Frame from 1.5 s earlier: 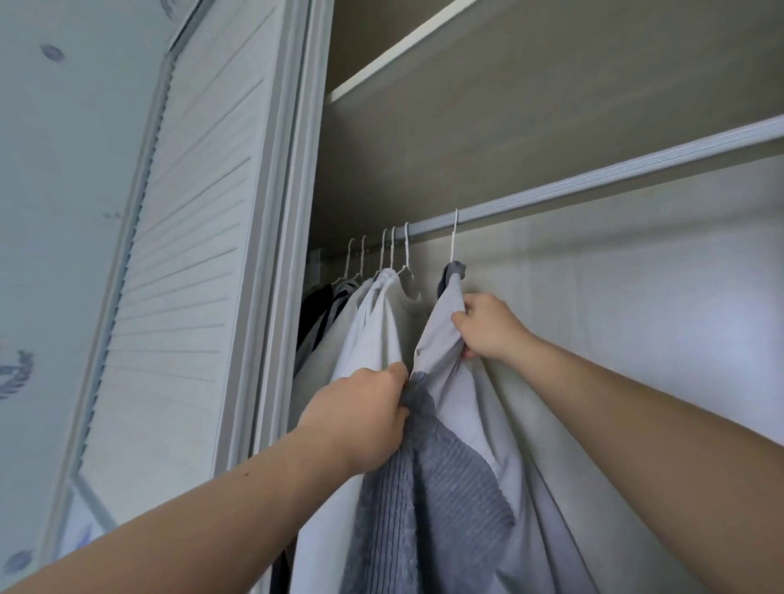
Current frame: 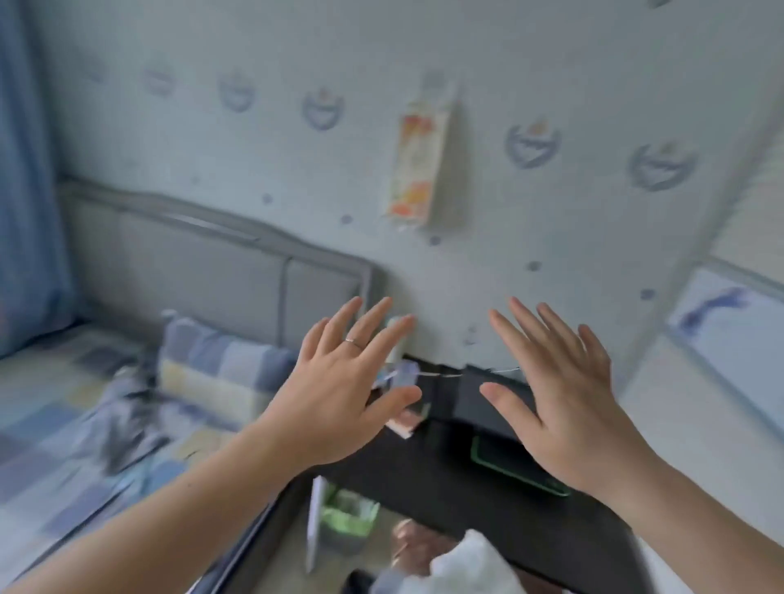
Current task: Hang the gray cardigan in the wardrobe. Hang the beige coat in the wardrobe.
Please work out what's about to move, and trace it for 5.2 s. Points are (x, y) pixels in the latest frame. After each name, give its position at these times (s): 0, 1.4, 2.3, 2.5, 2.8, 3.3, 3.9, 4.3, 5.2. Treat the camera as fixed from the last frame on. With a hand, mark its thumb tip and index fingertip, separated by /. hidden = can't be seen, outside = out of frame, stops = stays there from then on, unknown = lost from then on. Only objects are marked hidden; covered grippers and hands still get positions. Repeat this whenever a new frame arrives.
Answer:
left hand: (417, 381)/(409, 310) outside unknown
right hand: (491, 381)/(491, 316) outside outside outside outside outside outside unknown

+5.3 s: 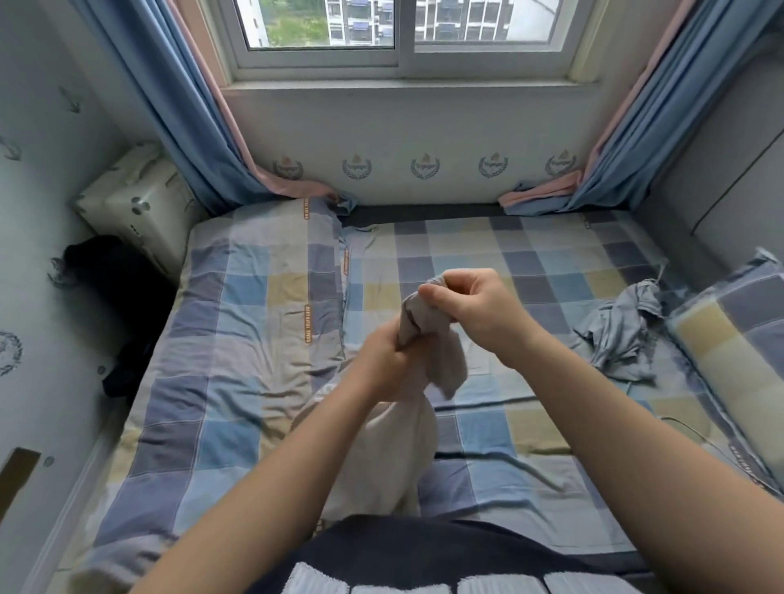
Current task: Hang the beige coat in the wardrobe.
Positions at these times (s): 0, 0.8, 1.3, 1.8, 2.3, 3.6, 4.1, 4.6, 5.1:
beige hooded zip coat: (392, 423) (384, 401) (401, 402) (433, 413) (439, 431) (421, 403) (456, 417) (429, 399) (416, 400)
left hand: (433, 337)/(439, 326) (385, 302)/(394, 307) (368, 300)/(399, 320) (413, 345)/(419, 345) (433, 354)/(420, 333) (389, 329)/(406, 327) (463, 358)/(453, 353) (397, 348)/(416, 339) (389, 313)/(408, 308)
right hand: (421, 287)/(426, 306) (426, 365)/(407, 350) (442, 318)/(432, 322) (441, 342)/(448, 326) (480, 377)/(475, 383) (445, 406)/(460, 373) (483, 313)/(477, 326) (501, 300)/(491, 298) (437, 391)/(430, 391)

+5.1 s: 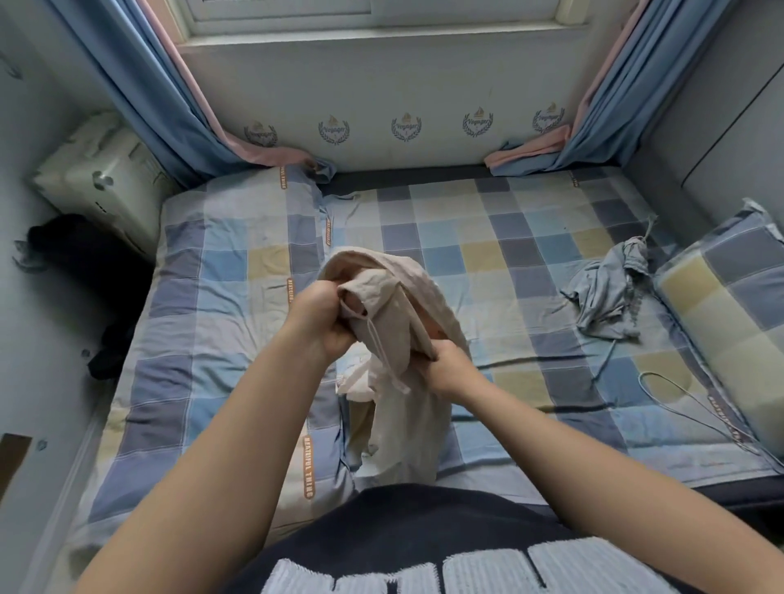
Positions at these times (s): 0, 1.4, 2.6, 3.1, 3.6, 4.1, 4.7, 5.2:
beige hooded zip coat: (394, 367) (406, 376) (400, 375) (389, 377) (405, 388) (406, 384) (403, 395) (403, 402)
left hand: (354, 280)/(375, 274) (382, 340)/(334, 351) (375, 325)/(389, 304) (294, 335)/(294, 295) (346, 350)/(348, 330) (342, 346)/(338, 300) (360, 356)/(356, 351) (344, 334)/(351, 339)
right hand: (411, 358)/(405, 359) (454, 330)/(443, 327) (421, 311)/(473, 281) (459, 331)/(468, 324) (479, 340)/(457, 332) (480, 321)/(477, 294) (465, 325)/(458, 303) (450, 321)/(437, 313)

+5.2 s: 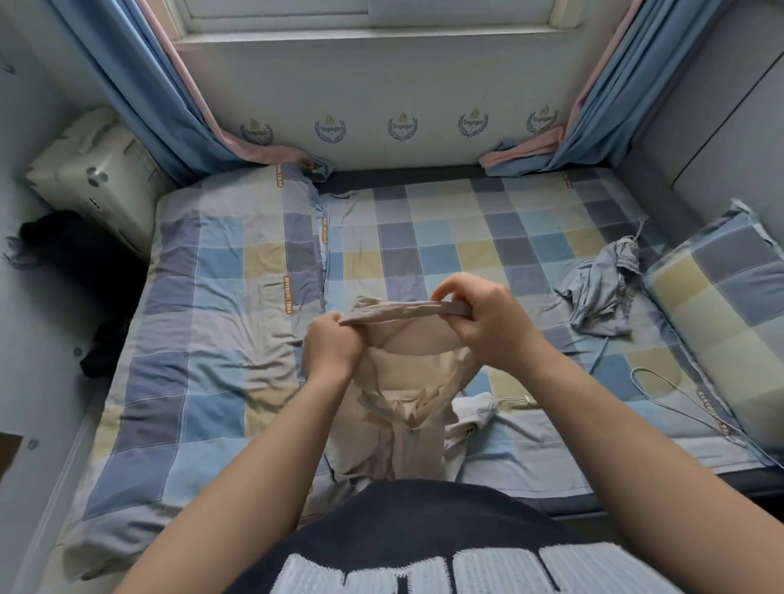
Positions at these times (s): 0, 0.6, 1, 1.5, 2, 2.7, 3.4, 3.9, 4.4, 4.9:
beige hooded zip coat: (404, 392) (411, 401) (397, 372) (404, 335) (396, 307) (330, 408) (336, 451) outside hidden hidden
left hand: (345, 326)/(352, 331) (374, 337)/(375, 345) (334, 306)/(328, 300) (373, 298)/(352, 312) (358, 295)/(366, 290) (298, 341)/(307, 321) (321, 383)/(327, 382) unknown
right hand: (450, 311)/(438, 303) (441, 327)/(454, 322) (498, 311)/(494, 308) (471, 150)/(485, 144) (486, 97)/(473, 89) (340, 335)/(343, 373) (432, 503)/(433, 490) unknown

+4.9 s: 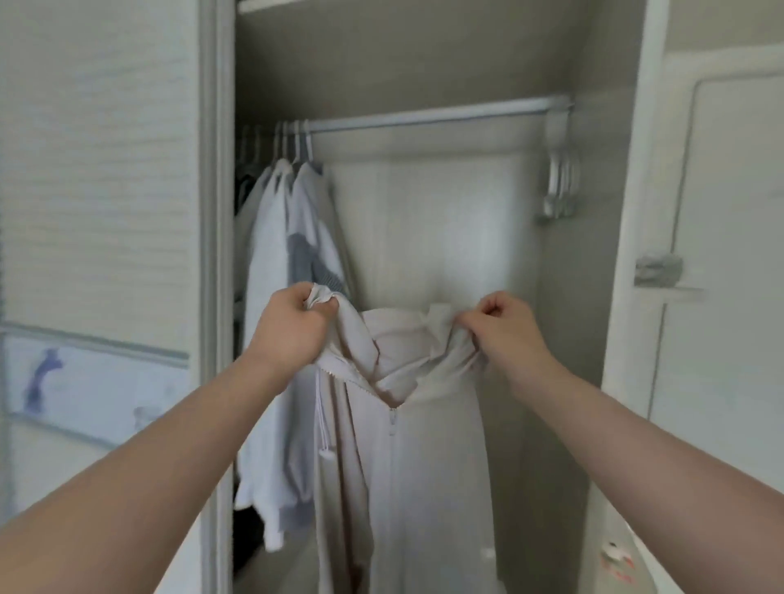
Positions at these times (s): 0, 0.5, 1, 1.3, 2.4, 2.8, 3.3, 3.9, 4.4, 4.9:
beige hooded zip coat: (404, 453) (419, 323) (412, 276) (423, 279) (491, 484) outside hidden hidden hidden hidden
white wire hanger: hidden hidden hidden (531, 178) (721, 306) outside hidden hidden hidden hidden
left hand: (328, 300)/(325, 316) (385, 194)/(381, 206) (421, 176)/(415, 185) (423, 178)/(420, 187) (492, 243)/(493, 259) (667, 487)/(659, 531) outside unknown
right hand: (462, 320)/(473, 319) (488, 219)/(487, 218) (545, 147)/(547, 137) (554, 134)/(553, 128) outside outside unknown

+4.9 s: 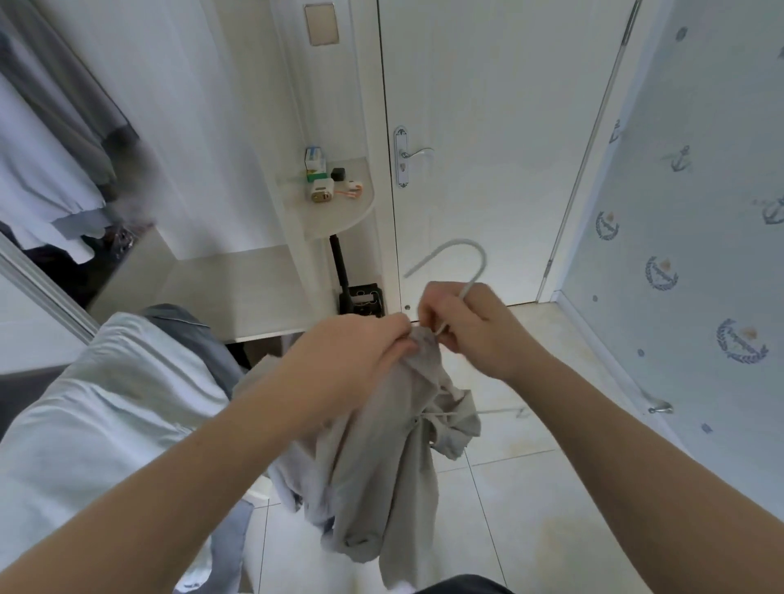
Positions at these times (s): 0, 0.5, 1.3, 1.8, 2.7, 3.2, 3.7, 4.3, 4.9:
beige hooded zip coat: (374, 447) (375, 452) (362, 464) (371, 462) (401, 459) (407, 467) (378, 457) (368, 425) (368, 422)
white wire hanger: (423, 367) (373, 333) (348, 370) (349, 404) (388, 386) (391, 391) (348, 365) (343, 391) (314, 346)
left hand: (409, 336)/(393, 345) (353, 331)/(356, 350) (322, 361)/(331, 361) (317, 399)/(327, 400) (299, 377)/(305, 385) (340, 382)/(346, 379) (294, 368)/(308, 367) (309, 385)/(320, 380) (258, 360)/(274, 359)
right hand: (432, 293)/(434, 328) (407, 390)/(402, 361) (434, 470)/(453, 462) (473, 371)/(470, 372) (417, 379)/(435, 398) (389, 363)/(400, 385) (459, 368)/(452, 337) (440, 247)/(435, 265) (459, 377)/(460, 383)

